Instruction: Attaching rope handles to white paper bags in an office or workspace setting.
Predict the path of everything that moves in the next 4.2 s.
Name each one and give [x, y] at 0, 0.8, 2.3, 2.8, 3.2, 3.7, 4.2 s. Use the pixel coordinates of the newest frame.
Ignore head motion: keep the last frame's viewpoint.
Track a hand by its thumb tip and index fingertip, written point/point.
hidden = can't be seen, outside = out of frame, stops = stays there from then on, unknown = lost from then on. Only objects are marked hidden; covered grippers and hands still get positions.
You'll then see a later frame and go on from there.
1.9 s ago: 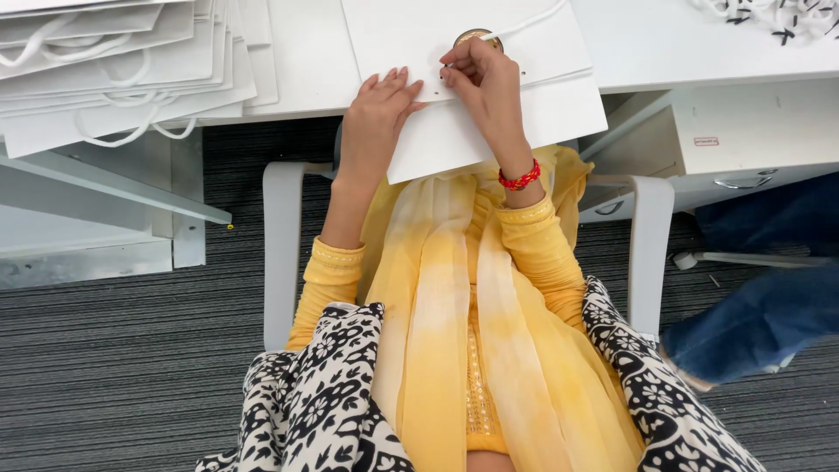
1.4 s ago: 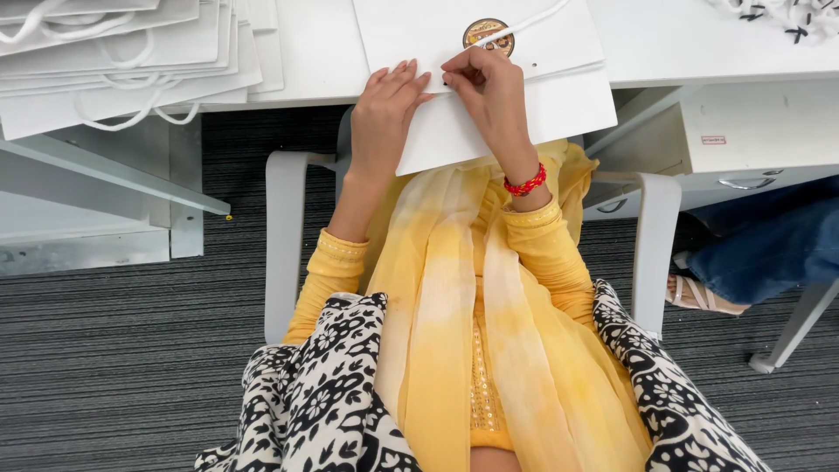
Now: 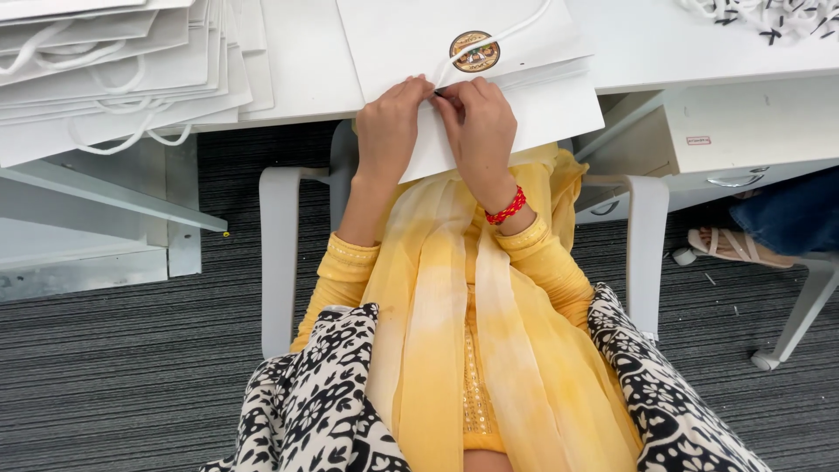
white rope handle with black tips: [509, 31] [537, 30] [487, 74] [504, 107] [503, 106] [505, 79] [505, 79]
left hand: [420, 86]/[424, 87] [414, 103]/[426, 90] [409, 112]/[405, 96] [408, 106]/[405, 92] [412, 98]/[403, 77] [412, 66]/[390, 81] [410, 66]/[391, 82]
right hand: [436, 96]/[446, 98] [482, 89]/[482, 79] [520, 51]/[518, 40] [534, 61]/[527, 57] [522, 62]/[520, 59] [529, 66]/[515, 59] [527, 65]/[528, 66]

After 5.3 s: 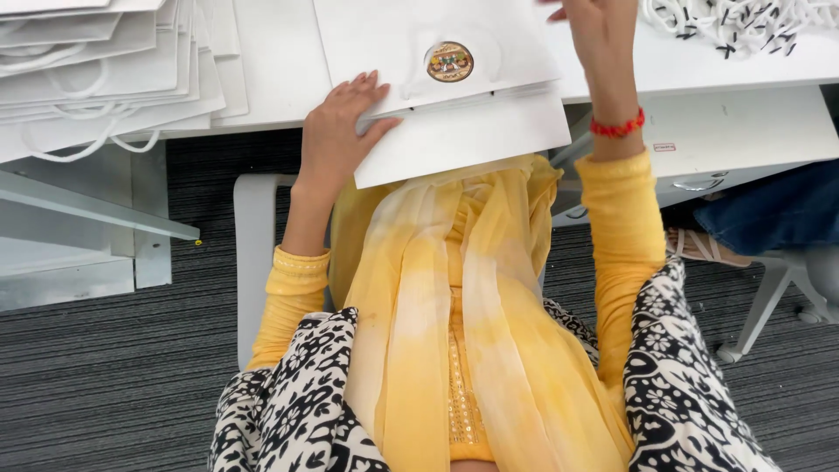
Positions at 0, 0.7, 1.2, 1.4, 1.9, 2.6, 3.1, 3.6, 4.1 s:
white paper bag with round logo: [433, 31] [438, 42] [448, 41] [442, 48] [442, 40] [440, 35] [431, 45] stops
white rope handle with black tips: hidden hidden hidden [509, 159] [465, 125] [466, 177] [465, 166] [459, 151] [433, 150]
left hand: [395, 112]/[384, 85] [396, 62]/[379, 74] [376, 51]/[403, 48] [385, 63]/[407, 58] [401, 69]/[408, 52] [404, 76]/[411, 59] [403, 85]/[414, 74] [400, 87]/[416, 76] [393, 89]/[416, 79]

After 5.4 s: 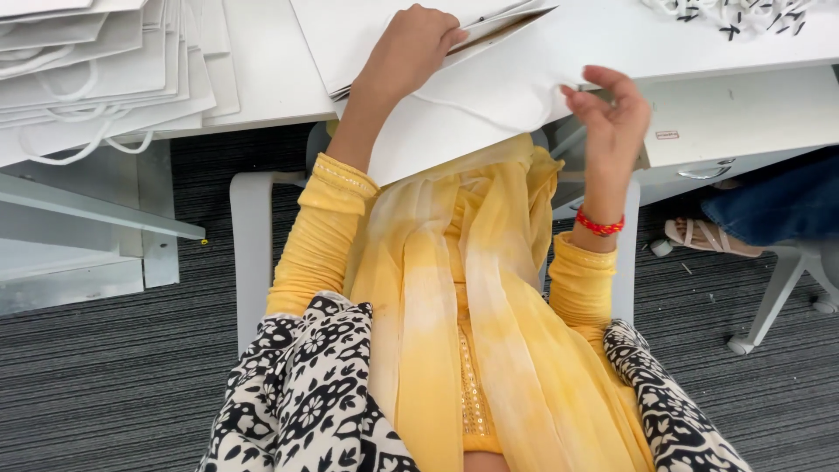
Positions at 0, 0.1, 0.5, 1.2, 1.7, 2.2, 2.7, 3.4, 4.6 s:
white paper bag with round logo: [380, 24] [373, 20] [380, 14] [412, 11] [412, 12] [415, 14] [417, 18] [413, 20] [419, 24]
white rope handle with black tips: [492, 122] [483, 136] [471, 141] [472, 147] [470, 149] [473, 152] [475, 154] [471, 156] [466, 160]
left hand: [465, 28]/[444, 43] [461, 26]/[437, 45] [460, 30]/[440, 46] [466, 64]/[449, 55] [465, 69]/[452, 56] [466, 73]/[455, 58] [463, 76]/[452, 65] [459, 82]/[446, 68] [448, 113]/[438, 54]
right hand: [580, 94]/[590, 68] [543, 88]/[544, 74] [496, 54]/[516, 49] [498, 58]/[507, 54] [498, 71]/[496, 55] [504, 77]/[491, 64] [494, 74]/[489, 72] [492, 91]/[481, 81] [473, 132]/[489, 111]

